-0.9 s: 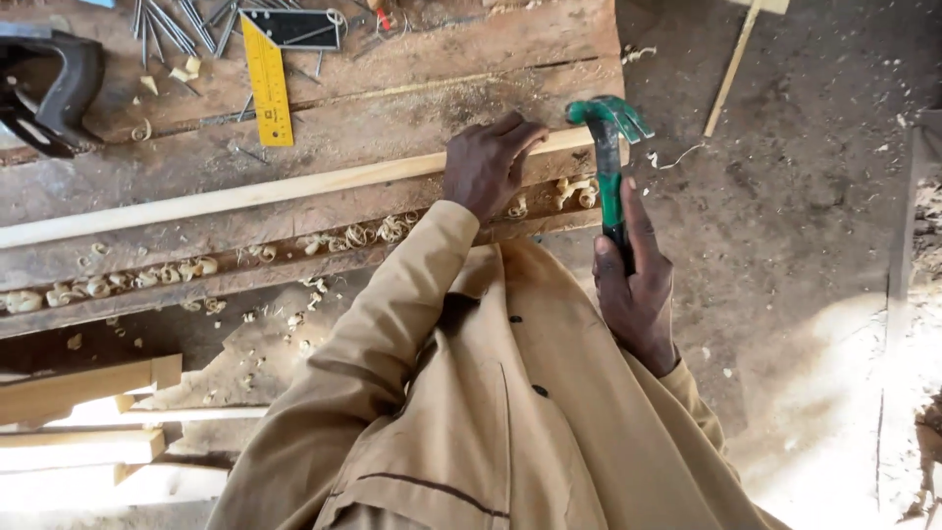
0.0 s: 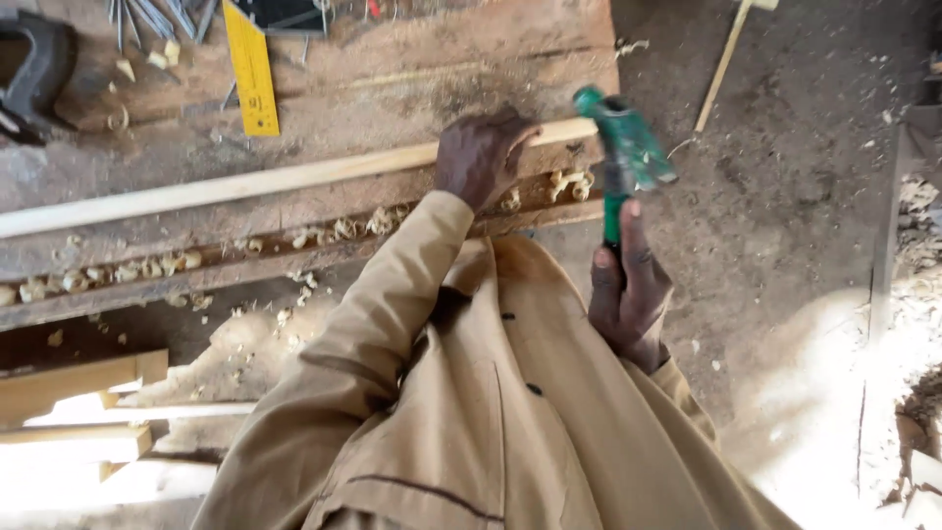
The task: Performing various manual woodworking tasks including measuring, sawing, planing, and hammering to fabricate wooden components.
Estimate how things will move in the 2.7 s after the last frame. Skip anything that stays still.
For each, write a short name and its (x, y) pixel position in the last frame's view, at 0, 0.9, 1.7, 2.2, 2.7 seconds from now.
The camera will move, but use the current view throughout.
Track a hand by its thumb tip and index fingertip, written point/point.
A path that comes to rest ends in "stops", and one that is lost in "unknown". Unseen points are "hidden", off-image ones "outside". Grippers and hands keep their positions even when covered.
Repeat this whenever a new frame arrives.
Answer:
green claw hammer: (615, 177) (530, 195) (475, 178) (443, 191) (462, 185)
left hand: (522, 134)/(532, 133) (539, 201)/(549, 221) (398, 151)/(406, 152) stops
right hand: (604, 256)/(627, 208) (535, 233)/(546, 233) (491, 243)/(499, 186) (477, 245)/(457, 194) (491, 250)/(488, 201)

